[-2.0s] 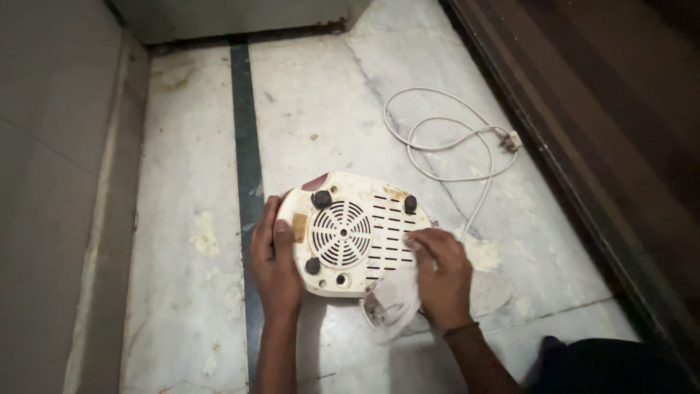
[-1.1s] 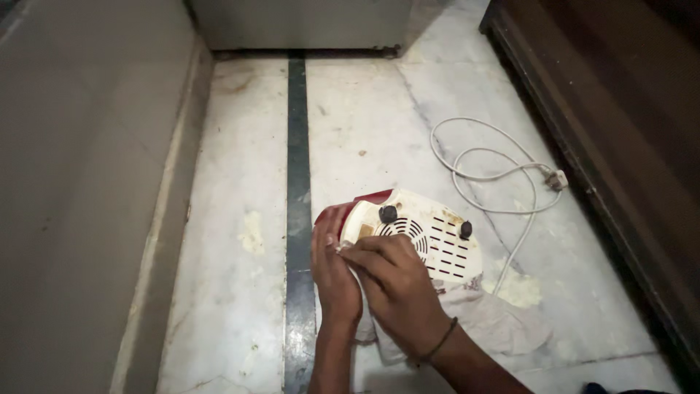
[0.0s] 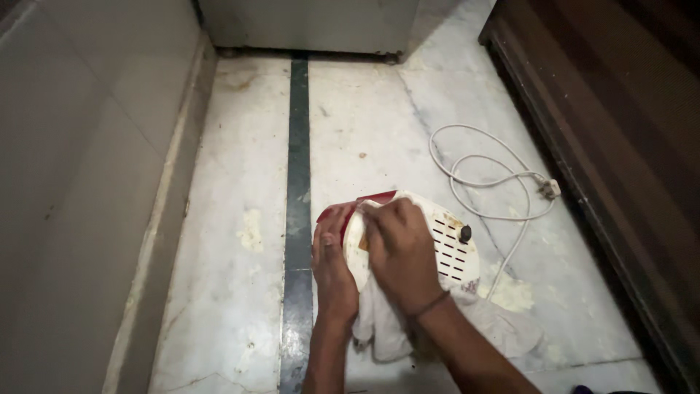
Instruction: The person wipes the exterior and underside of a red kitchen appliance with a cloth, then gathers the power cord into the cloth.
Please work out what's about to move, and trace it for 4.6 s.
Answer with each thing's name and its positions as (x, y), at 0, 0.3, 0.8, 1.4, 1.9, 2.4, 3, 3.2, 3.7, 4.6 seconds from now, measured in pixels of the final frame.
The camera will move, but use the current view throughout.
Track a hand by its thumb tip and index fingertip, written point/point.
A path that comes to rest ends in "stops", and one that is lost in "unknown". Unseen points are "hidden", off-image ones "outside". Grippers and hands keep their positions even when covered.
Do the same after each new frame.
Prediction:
red and white mixer base: (402, 245) (403, 243) (408, 248) (413, 248) (413, 248) (412, 253) (412, 249) (411, 246) (418, 254) (419, 251)
light grey cloth: (457, 320) (456, 319) (423, 335) (467, 332) (411, 340) (487, 347) (414, 342) (430, 341) (498, 353) (449, 355)
left hand: (327, 232)/(347, 206) (332, 231)/(347, 206) (355, 232)/(345, 206) (356, 234)/(339, 210) (355, 236)/(341, 212) (351, 231)/(344, 213) (354, 228)/(342, 209) (354, 228)/(343, 211) (358, 235)/(348, 219) (370, 273)/(347, 235)
right hand: (369, 225)/(364, 209) (370, 261)/(365, 241) (429, 288)/(423, 258) (370, 287)/(368, 265) (396, 294)/(369, 278) (370, 284)/(372, 266) (381, 289)/(372, 267) (391, 289)/(373, 272) (374, 288)/(376, 269) (399, 278)/(392, 267)

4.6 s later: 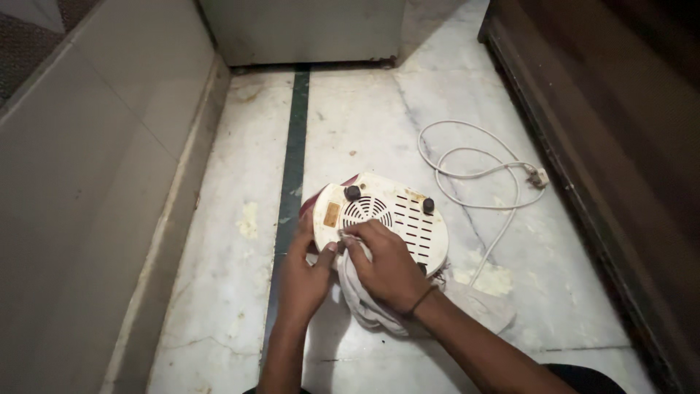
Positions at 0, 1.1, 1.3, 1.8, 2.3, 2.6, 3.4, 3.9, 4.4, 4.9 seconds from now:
light grey cloth: (388, 309) (425, 277) (425, 277) (428, 275) (452, 290) (488, 302) (472, 293) stops
left hand: (333, 245)/(314, 213) (358, 235)/(317, 188) (358, 234)/(317, 191) (359, 234)/(318, 190) (359, 234)/(318, 187) (359, 235)/(318, 188) stops
right hand: (347, 244)/(344, 236) (426, 211)/(416, 197) (428, 209)/(422, 196) (419, 220)/(410, 204) (461, 246)/(452, 232) (501, 256)/(502, 237) (409, 270)/(409, 261) (393, 261)/(395, 254) (399, 260)/(402, 255) (389, 274)/(395, 267)

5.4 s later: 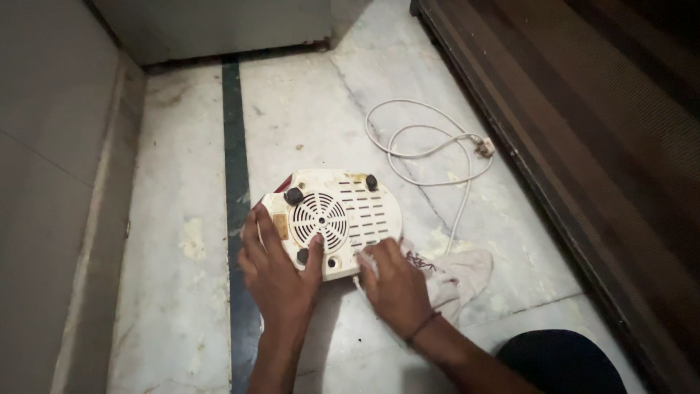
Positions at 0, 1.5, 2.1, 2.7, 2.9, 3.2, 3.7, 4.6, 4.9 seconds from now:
red and white mixer base: (330, 223) (326, 207) (327, 207) (322, 208) (323, 206) (320, 210) stops
light grey cloth: (446, 282) (455, 269) (455, 267) (453, 269) (455, 268) (450, 270) stops
left hand: (318, 240)/(258, 208) (356, 250)/(314, 217) (355, 248)/(315, 217) (353, 255)/(309, 217) stops
right hand: (361, 261)/(366, 252) (373, 225)/(378, 220) (369, 230)/(373, 227) (366, 232)/(368, 228) (367, 227)/(369, 223) (366, 230)/(369, 227) (365, 229)/(366, 224) (371, 220)/(374, 218) (362, 232)/(364, 229)

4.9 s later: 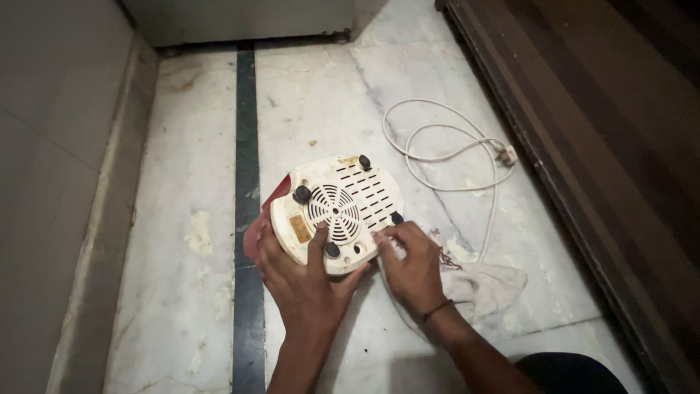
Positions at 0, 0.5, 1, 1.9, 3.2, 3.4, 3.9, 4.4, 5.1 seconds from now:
light grey cloth: (470, 288) (470, 287) (468, 287) (467, 285) (435, 269) (437, 258) (437, 269) (431, 280) (443, 281)
left hand: (365, 265)/(322, 221) (363, 265)/(320, 223) (363, 265)/(323, 223) (360, 265)/(321, 224) (355, 265)/(319, 223) (345, 274)/(314, 224) (326, 281)/(304, 220) (337, 236)/(274, 213) (337, 235)/(261, 196)
right hand: (379, 237)/(381, 234) (380, 237)/(383, 235) (374, 241)/(376, 236) (369, 246)/(369, 240) (447, 207)/(440, 195) (458, 194)/(452, 187) (446, 207)/(440, 213) (404, 232)/(408, 207) (418, 204)/(419, 194)

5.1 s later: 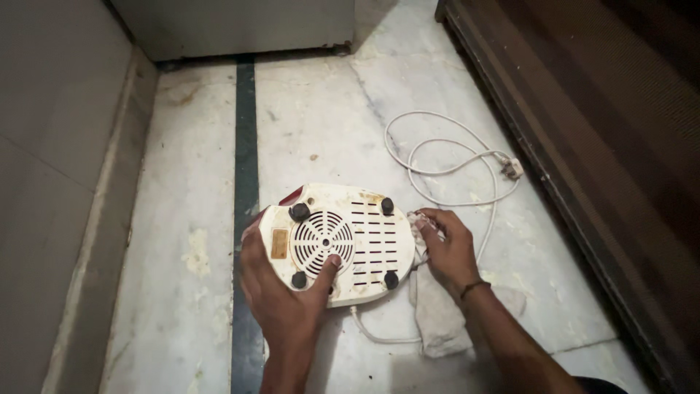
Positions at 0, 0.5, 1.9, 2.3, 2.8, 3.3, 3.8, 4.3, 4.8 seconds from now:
light grey cloth: (446, 306) (437, 315) (454, 308) (440, 323) (439, 323) (442, 326) (443, 326) (435, 316) (437, 317)
right hand: (419, 225)/(420, 215) (406, 232)/(406, 221) (356, 271)/(354, 255) (398, 255)/(399, 242) (406, 260)/(406, 247) (410, 255)/(409, 244) (408, 259)/(408, 247) (404, 272)/(412, 266) (407, 273)/(414, 269)

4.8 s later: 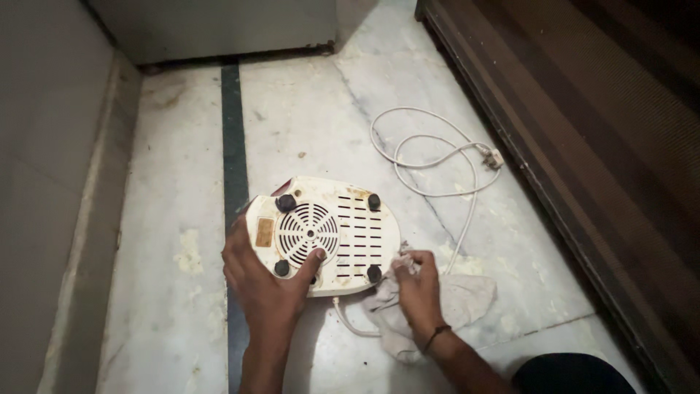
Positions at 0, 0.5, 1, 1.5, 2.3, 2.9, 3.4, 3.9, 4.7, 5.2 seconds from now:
red and white mixer base: (323, 235) (325, 236) (326, 237) (328, 241) (314, 262) (306, 265) (304, 264) (305, 260) stops
light grey cloth: (429, 303) (427, 308) (435, 294) (413, 277) (404, 306) (402, 313) (402, 314) (401, 291) (408, 291) (422, 285)
left hand: (320, 256)/(245, 214) (321, 257)/(242, 214) (319, 255)/(246, 212) (322, 257)/(261, 202) (287, 258)/(240, 211) (359, 267)/(317, 222) (356, 267)/(317, 223) (359, 266)/(322, 220) (356, 261)/(318, 219) (356, 260)/(319, 218)
right hand: (398, 263)/(405, 259) (404, 247)/(408, 238) (342, 266)/(328, 247) (411, 204)/(406, 192) (386, 247)/(382, 239) (366, 240)/(361, 226) (383, 272)/(381, 259) (348, 216)/(343, 203) (336, 203)/(329, 193) (351, 218)/(349, 209)

